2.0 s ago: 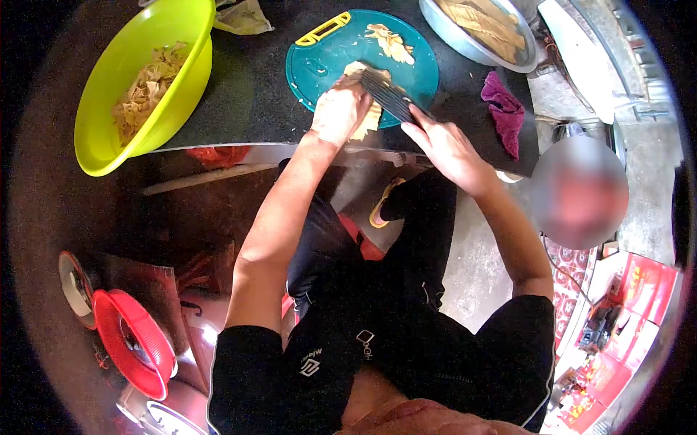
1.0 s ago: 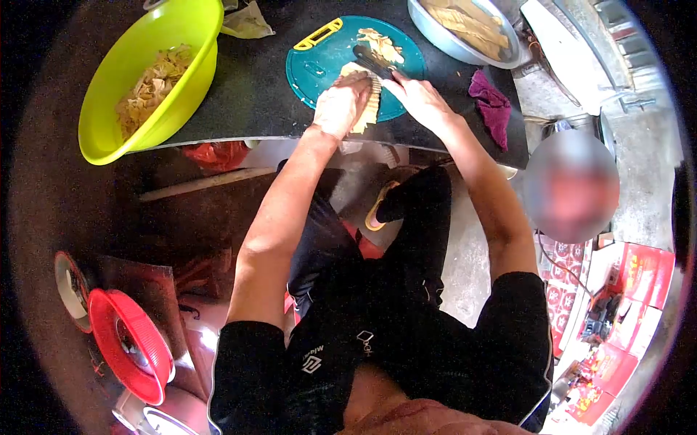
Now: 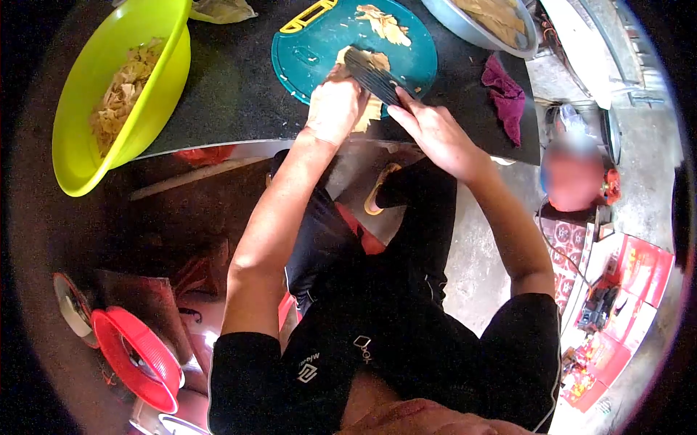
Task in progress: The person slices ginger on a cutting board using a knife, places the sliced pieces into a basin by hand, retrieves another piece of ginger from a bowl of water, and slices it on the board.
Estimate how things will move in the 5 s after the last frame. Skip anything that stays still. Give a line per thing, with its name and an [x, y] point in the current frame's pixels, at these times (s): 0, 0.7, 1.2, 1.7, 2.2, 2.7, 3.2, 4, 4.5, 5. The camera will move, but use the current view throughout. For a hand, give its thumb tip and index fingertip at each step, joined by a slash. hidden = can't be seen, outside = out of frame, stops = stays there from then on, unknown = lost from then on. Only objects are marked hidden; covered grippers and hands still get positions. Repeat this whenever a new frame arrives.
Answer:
black patterned cleaver: [376, 79] [358, 59] [368, 54] [380, 83] [386, 89] [356, 65] [350, 54] [401, 85] [394, 43] [367, 59]
large ridged pale yellow ginger piece: [367, 100] [367, 100] [370, 97] [367, 100] [367, 100] [368, 100] [364, 97] [353, 69] [367, 69] hidden
left hand: [366, 84]/[360, 80] [365, 86]/[360, 86] [372, 81]/[369, 76] [366, 87]/[361, 81] [367, 85]/[363, 74] [366, 89]/[357, 87] [375, 87]/[366, 83] [375, 90]/[371, 70] [360, 99]/[366, 73] [365, 98]/[362, 83]
right hand: [398, 116]/[391, 99] [374, 85]/[385, 70] [383, 78]/[391, 64] [404, 112]/[405, 93] [408, 125]/[406, 99] [373, 94]/[382, 74] [372, 80]/[373, 62] [424, 114]/[421, 99] [414, 71]/[412, 66] [386, 86]/[390, 70]

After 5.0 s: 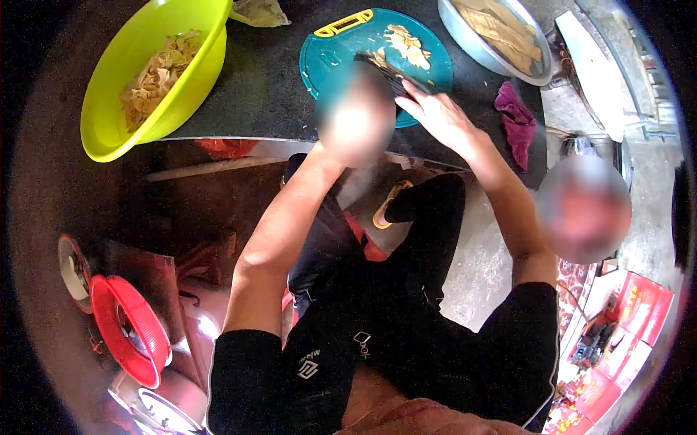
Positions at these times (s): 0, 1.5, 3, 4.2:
black patterned cleaver: [387, 76] [357, 74] [375, 57] [367, 79]
large ridged pale yellow ginger piece: hidden [358, 99] [373, 88] [365, 101]
right hand: [401, 103]/[407, 88] [379, 95]/[378, 73] [396, 78]/[394, 63] [389, 98]/[389, 76]

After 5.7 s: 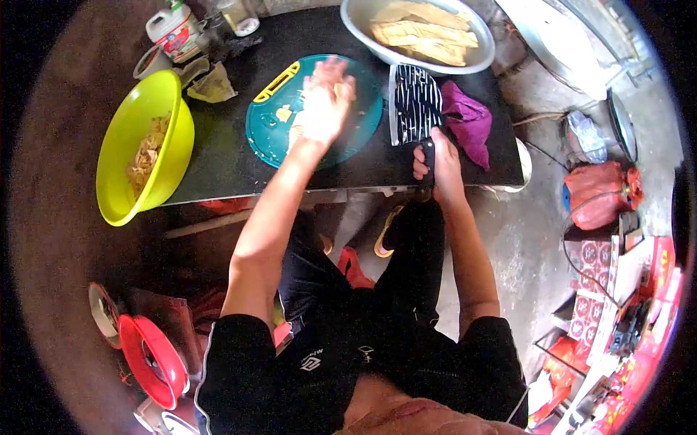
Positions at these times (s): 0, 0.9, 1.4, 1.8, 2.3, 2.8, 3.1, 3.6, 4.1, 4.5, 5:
black patterned cleaver: [417, 109] [479, 212] [503, 179] [474, 230] [516, 157] [495, 243] [499, 237] [487, 225] [433, 173] [343, 124] [337, 144]
large ridged pale yellow ginger piece: [304, 126] [304, 126] [304, 126] [304, 126] [304, 126] [304, 126] [304, 126] [304, 126] [307, 132] [310, 140] [317, 171]
pile of thin ginger slices: [330, 87] [330, 87] [330, 87] [330, 87] [330, 87] [330, 87] [330, 87] [330, 87] [330, 87] [330, 87] [335, 107]
round teal cutting board: [315, 112] [315, 112] [315, 112] [315, 112] [315, 112] [315, 112] [315, 112] [315, 112] [315, 112] [315, 112] [317, 141]
purple cloth: [466, 120] [466, 120] [468, 116] [476, 110] [471, 106] stops
left hand: [352, 83]/[347, 65] [387, 130]/[390, 118] [469, 139]/[473, 122] [460, 102]/[457, 93] [420, 90]/[419, 91] [412, 104]/[405, 99] [294, 101]/[298, 90] [311, 88]/[304, 85] [317, 148]/[306, 127] [313, 158]/[307, 130] [317, 202]/[315, 170]
right hand: [435, 129]/[423, 143] [490, 231]/[488, 236] [487, 212]/[503, 195] [491, 256]/[484, 251] [499, 194]/[516, 176] [488, 281]/[489, 266] [493, 274]/[495, 258] [482, 264]/[486, 245] [432, 227]/[430, 221] [361, 167]/[360, 146] [363, 184]/[364, 162]

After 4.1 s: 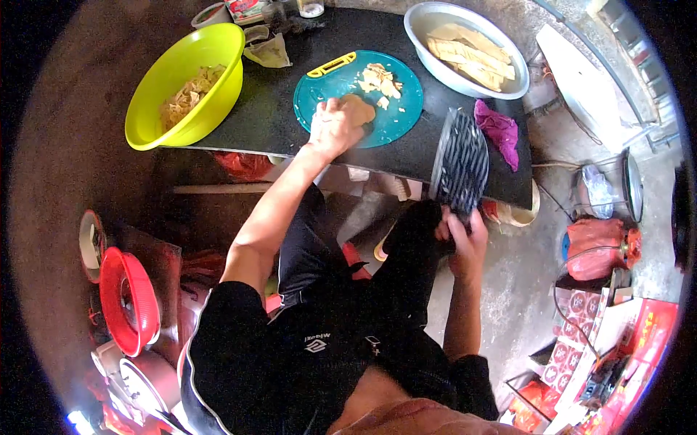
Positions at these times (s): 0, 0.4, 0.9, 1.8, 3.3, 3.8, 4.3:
black patterned cleaver: [461, 167] [391, 109] [381, 125] [388, 106] [341, 136] [346, 137] [357, 137]
large ridged pale yellow ginger piece: [350, 114] [351, 121] [351, 149] [350, 136] [334, 148] stops
pile of thin ginger slices: [380, 82] [380, 82] [384, 98] hidden [362, 99] stops
round teal cutting board: [358, 99] [358, 99] [356, 124] [346, 124] stops
left hand: [357, 129]/[351, 109] [352, 135]/[353, 110] [347, 175]/[353, 146] [354, 161]/[353, 135] [351, 156]/[349, 152] [351, 158]/[349, 152] [351, 154]/[351, 146]
right hand: [450, 215]/[449, 211] [398, 149]/[401, 133] [395, 165]/[400, 147] [404, 129]/[405, 128] [356, 157]/[364, 137] [362, 160]/[371, 137] [373, 162]/[379, 138]

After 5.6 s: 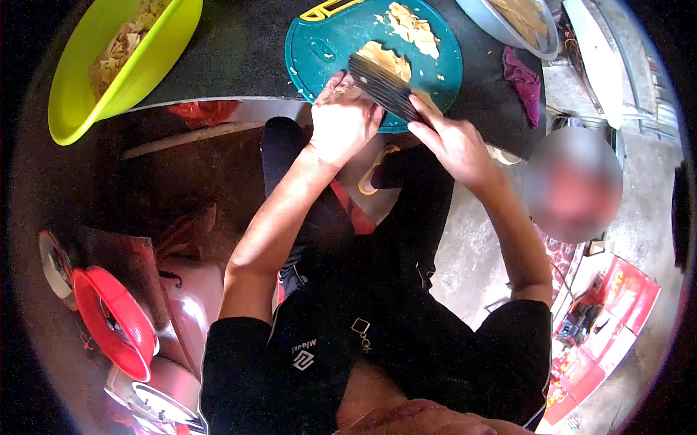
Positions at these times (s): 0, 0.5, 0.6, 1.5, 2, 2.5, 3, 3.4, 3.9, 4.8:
black patterned cleaver: [384, 88] [362, 72] [373, 81] [354, 59] [368, 58] [393, 36] [406, 94] [350, 63] [357, 59] [385, 87]
large ridged pale yellow ginger piece: [355, 89] [352, 95] [352, 94] [357, 88] [363, 84] [377, 70] [357, 72] [346, 87] [347, 86] [351, 79]
left hand: [378, 103]/[376, 91] [378, 103]/[375, 89] [379, 105]/[378, 91] [380, 102]/[376, 91] [382, 96]/[382, 86] [378, 92]/[386, 82] [374, 96]/[374, 87] [368, 103]/[366, 101] [374, 100]/[375, 94] [369, 98]/[375, 85]
right hand: [412, 130]/[417, 100] [381, 111]/[390, 76] [393, 121]/[404, 87] [374, 93]/[381, 64] [401, 95]/[388, 74] [408, 54]/[413, 60] [433, 137]/[434, 105] [373, 99]/[373, 59] [383, 96]/[387, 65] [406, 126]/[417, 109]

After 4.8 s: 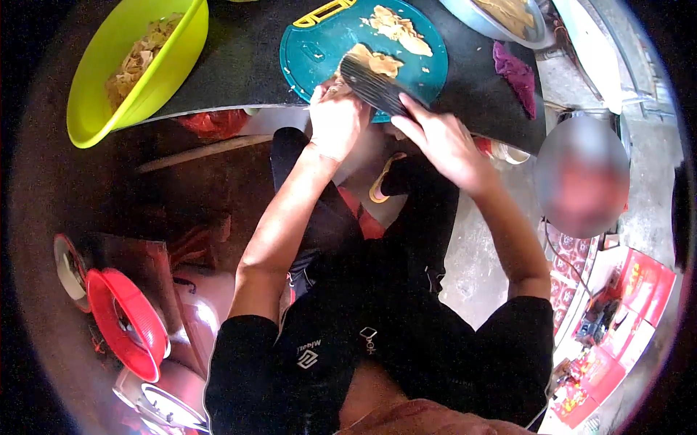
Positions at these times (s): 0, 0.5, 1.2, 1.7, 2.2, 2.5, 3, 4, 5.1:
black patterned cleaver: [377, 88] [356, 53] [346, 62] [356, 61] [359, 79] [358, 80] [372, 79] [373, 54] [377, 75]
large ridged pale yellow ginger piece: [345, 84] [348, 80] [344, 88] [346, 85] [346, 92] [344, 92] [345, 88] [351, 60] [349, 65]
left hand: [364, 100]/[368, 88] [368, 97]/[368, 90] [366, 102]/[360, 100] [365, 98]/[367, 91] [364, 99]/[366, 92] [366, 100]/[369, 94] [367, 99]/[366, 97] [370, 76]/[374, 67] [367, 90]/[365, 87]
right hand: [398, 122]/[409, 107] [367, 84]/[382, 61] [361, 90]/[377, 69] [373, 88]/[382, 68] [394, 114]/[388, 91] [385, 110]/[391, 83] [398, 110]/[399, 83] [404, 81]/[400, 77] [396, 105]/[404, 80]

